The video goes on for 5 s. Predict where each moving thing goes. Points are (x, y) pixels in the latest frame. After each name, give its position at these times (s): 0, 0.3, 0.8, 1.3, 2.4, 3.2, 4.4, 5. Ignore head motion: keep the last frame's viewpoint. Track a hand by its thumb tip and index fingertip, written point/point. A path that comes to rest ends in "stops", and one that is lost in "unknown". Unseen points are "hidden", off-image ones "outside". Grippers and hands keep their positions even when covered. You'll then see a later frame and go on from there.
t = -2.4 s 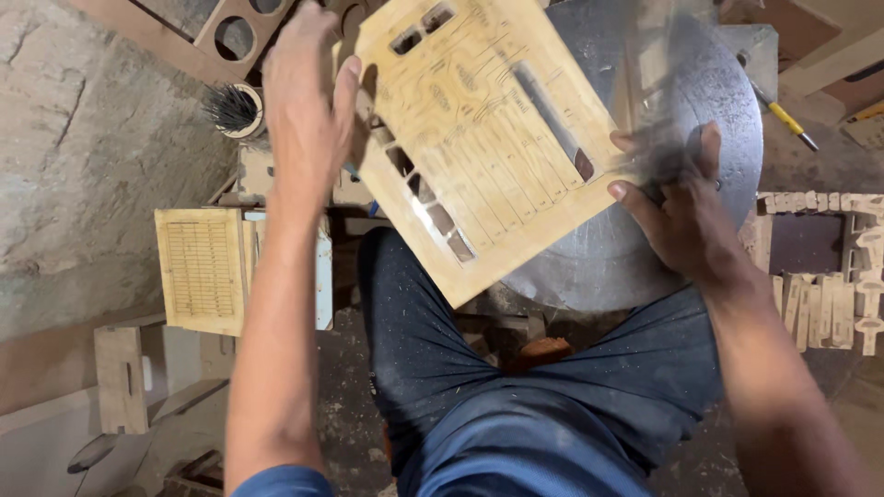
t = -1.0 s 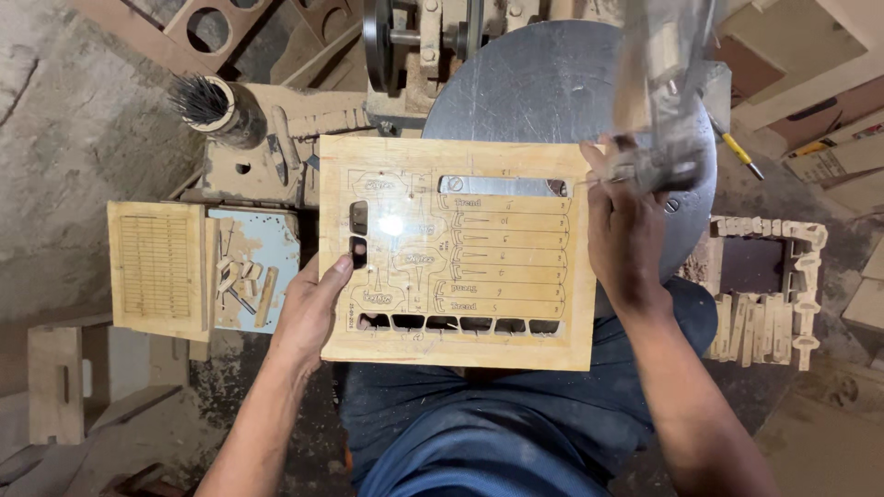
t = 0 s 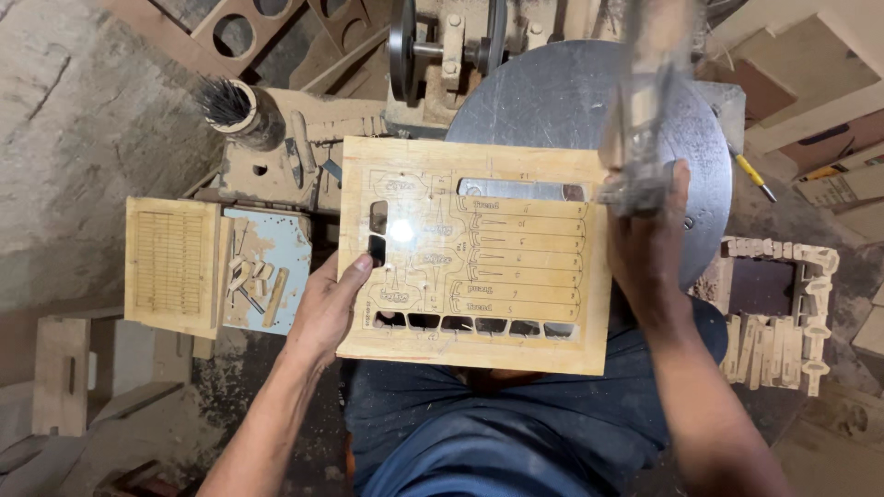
plywood board with printed pattern and cut-outs: (474, 255) (476, 253) (477, 259) (461, 165) (514, 113) (533, 122) (496, 110) (507, 107)
left hand: (366, 259)/(380, 252) (363, 258)/(379, 251) (365, 261)/(380, 254) (431, 154)/(394, 111) (575, 273)/(574, 214) (589, 377)/(612, 350) (530, 252)/(537, 191) (528, 260)/(544, 197)
right hand: (617, 190)/(632, 173) (706, 172)/(703, 152) (698, 172)/(699, 137) (637, 222)/(625, 189) (611, 246)/(627, 250) (644, 295)/(648, 286) (660, 235)/(672, 206) (666, 212)/(675, 191)

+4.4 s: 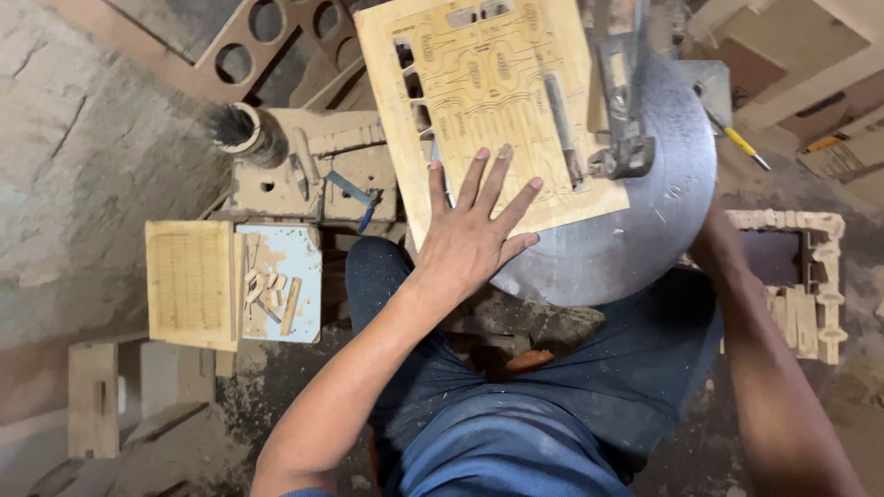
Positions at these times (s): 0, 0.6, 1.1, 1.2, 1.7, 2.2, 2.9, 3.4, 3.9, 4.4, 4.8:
plywood board with printed pattern and cut-outs: (490, 108) (501, 104) (499, 103) (499, 105) (496, 100) (495, 97) (476, 110) (474, 128) (461, 151) (462, 182) (472, 216)
right hand: (666, 220)/(676, 191) (669, 196)/(677, 176) (605, 212)/(622, 180) (590, 208)/(615, 175) (589, 202)/(612, 174) (590, 199)/(611, 175) (592, 199)/(614, 170) (588, 196)/(614, 165) (589, 191)/(611, 165) (586, 204)/(607, 169) (597, 208)/(615, 178)

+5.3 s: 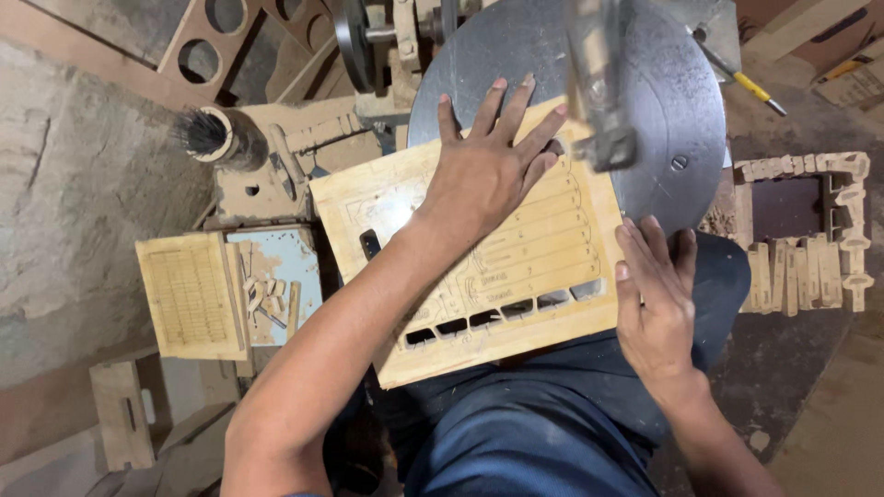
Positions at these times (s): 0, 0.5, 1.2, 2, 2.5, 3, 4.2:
plywood board with printed pattern and cut-outs: (472, 246) (476, 242) (485, 250) (537, 262) (575, 273) (604, 268) (618, 245)
left hand: (553, 161)/(564, 109) (553, 160)/(563, 109) (552, 161)/(556, 107) (558, 162)/(582, 121) (559, 167)/(566, 115) (554, 175)/(547, 120) (545, 173)/(528, 115)
right hand: (625, 267)/(621, 234) (627, 264)/(619, 235) (634, 255)/(624, 228) (694, 226)/(734, 182) (625, 395)/(604, 379) (675, 368)/(706, 326) (706, 310)/(737, 270)

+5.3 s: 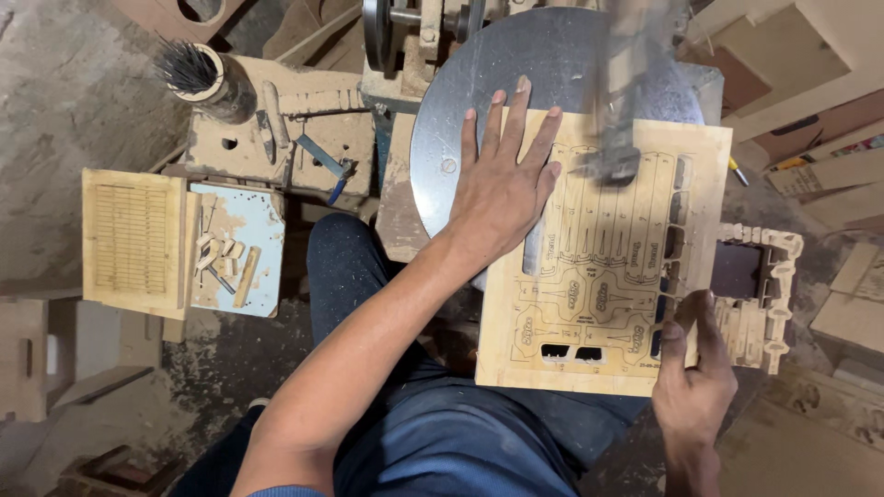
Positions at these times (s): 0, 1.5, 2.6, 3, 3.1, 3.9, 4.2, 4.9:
plywood board with printed pattern and cut-outs: (605, 253) (608, 240) (612, 227) (610, 225) (610, 226) (614, 213) (614, 210) (613, 204)
left hand: (556, 167)/(554, 109) (560, 153)/(556, 95) (564, 136)/(558, 77) (568, 134)/(559, 75) (568, 133)/(560, 74) (568, 121)/(559, 62) (570, 115)/(559, 58) (574, 108)/(562, 50)
right hand: (672, 322)/(708, 294) (673, 310)/(717, 281) (677, 297)/(719, 267) (677, 299)/(717, 267) (678, 301)/(720, 270) (685, 288)/(725, 256) stops

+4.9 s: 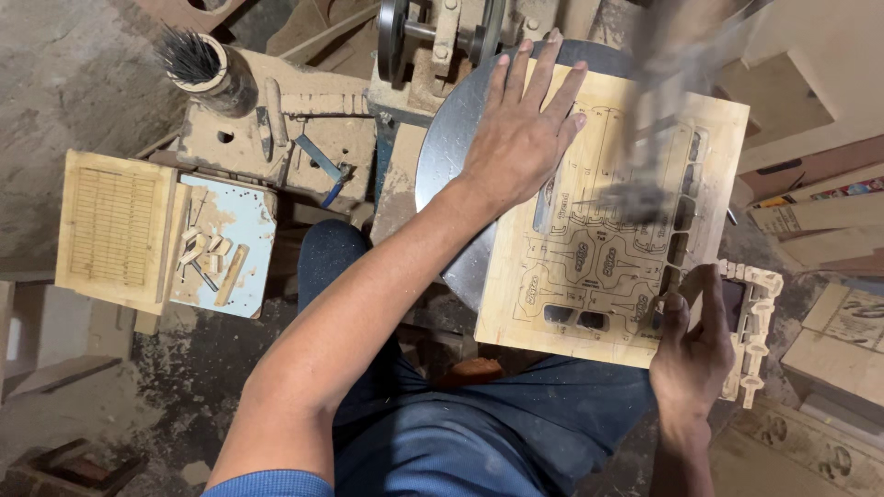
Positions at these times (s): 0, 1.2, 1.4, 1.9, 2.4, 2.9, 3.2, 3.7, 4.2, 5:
plywood board with printed pattern and cut-outs: (612, 215) (614, 204) (613, 202) (614, 197) (612, 178) (613, 168) (603, 152) (594, 139) (576, 136) (573, 128)
left hand: (584, 118)/(577, 62) (586, 105)/(579, 46) (586, 103)/(581, 43) (588, 108)/(584, 49) (567, 171)/(572, 105) (565, 172)/(567, 107) (521, 253)/(567, 159) (542, 268)/(548, 165) (529, 255)/(552, 181) (534, 250)/(554, 172)
right hand: (677, 300)/(716, 268) (682, 289)/(720, 257) (680, 289)/(718, 260) (679, 285)/(716, 252) (693, 252)/(724, 227) (561, 283)/(592, 250) (581, 275)/(606, 244) (589, 291)/(641, 253) (619, 277)/(662, 244) (629, 266)/(665, 234)

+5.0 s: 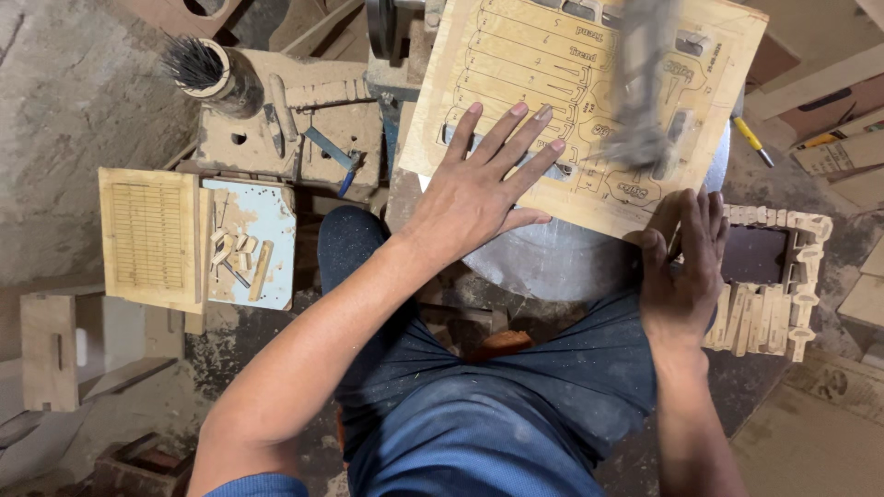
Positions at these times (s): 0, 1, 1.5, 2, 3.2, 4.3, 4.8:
plywood board with printed pattern and cut-outs: (580, 91) (546, 107) (527, 117) (524, 127) (533, 129) (595, 125) (538, 106)
left hand: (548, 225)/(562, 141) (562, 157)/(562, 31) (570, 165)/(593, 55) (572, 159)/(570, 47) (388, 140)/(332, 90) (323, 216)/(291, 206) (371, 272)/(322, 209)
right hand: (653, 233)/(692, 195) (616, 194)/(665, 149) (589, 208)/(638, 145) (596, 203)/(617, 145) (564, 279)/(558, 260) (658, 259)/(638, 258) (707, 221)/(673, 202)

